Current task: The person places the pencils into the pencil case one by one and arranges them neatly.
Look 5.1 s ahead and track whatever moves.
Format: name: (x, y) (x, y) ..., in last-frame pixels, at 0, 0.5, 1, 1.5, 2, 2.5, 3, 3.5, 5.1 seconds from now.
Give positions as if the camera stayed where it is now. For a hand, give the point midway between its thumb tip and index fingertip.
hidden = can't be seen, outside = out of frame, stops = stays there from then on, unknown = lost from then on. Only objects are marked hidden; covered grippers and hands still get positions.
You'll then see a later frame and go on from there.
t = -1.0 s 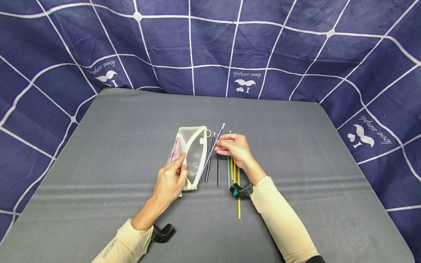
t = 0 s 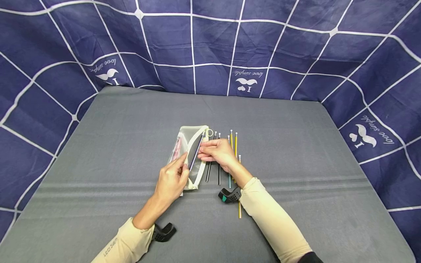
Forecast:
right hand: (197, 149) (196, 149) (198, 150) (206, 152) (220, 154) (230, 155) (238, 161) (239, 172) (242, 170)

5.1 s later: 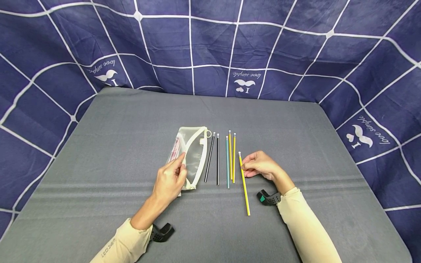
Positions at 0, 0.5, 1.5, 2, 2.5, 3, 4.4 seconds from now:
yellow pencil: (245, 183) (244, 177) (227, 155) (217, 153) (204, 157) (196, 156) hidden
right hand: (241, 170) (242, 163) (235, 145) (224, 143) (210, 146) (197, 148) (199, 148)

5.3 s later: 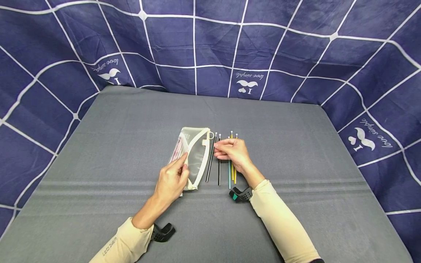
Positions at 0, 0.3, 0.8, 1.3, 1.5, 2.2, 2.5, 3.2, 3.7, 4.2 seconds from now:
yellow pencil: (236, 167) (236, 167) (236, 167) (234, 160) (235, 160) (237, 161) (237, 159) (228, 153) (221, 151) (212, 152)
right hand: (213, 146) (222, 143) (233, 147) (233, 153) (234, 154) (235, 154) (236, 152) (229, 146) (224, 145) (216, 145)

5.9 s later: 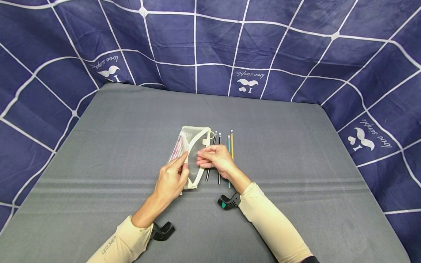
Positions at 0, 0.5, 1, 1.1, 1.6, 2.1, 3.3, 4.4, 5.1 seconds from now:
right hand: (194, 155) (196, 154) (203, 151) (205, 150) (223, 147) (228, 150) (231, 154) (235, 155) (237, 153)

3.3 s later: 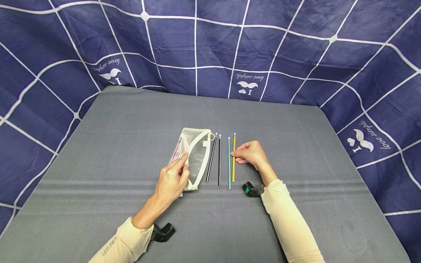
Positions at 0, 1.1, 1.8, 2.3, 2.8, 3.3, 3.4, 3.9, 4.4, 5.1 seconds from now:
yellow pencil: (234, 157) (237, 159) (240, 156) (240, 154) (238, 151) (232, 151) (231, 150) (223, 149) (214, 151) (203, 155)
right hand: (231, 155) (235, 156) (237, 155) (237, 152) (235, 149) (229, 149) (228, 149) (219, 147) (210, 150) (198, 157)

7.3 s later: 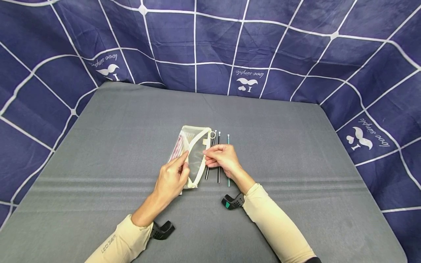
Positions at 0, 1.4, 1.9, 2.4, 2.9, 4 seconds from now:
teal pencil: (229, 160) (232, 160) (232, 160) (231, 156) (226, 150) (211, 152)
right hand: (202, 154) (228, 155) (229, 155) (228, 150) (225, 144) (212, 146)

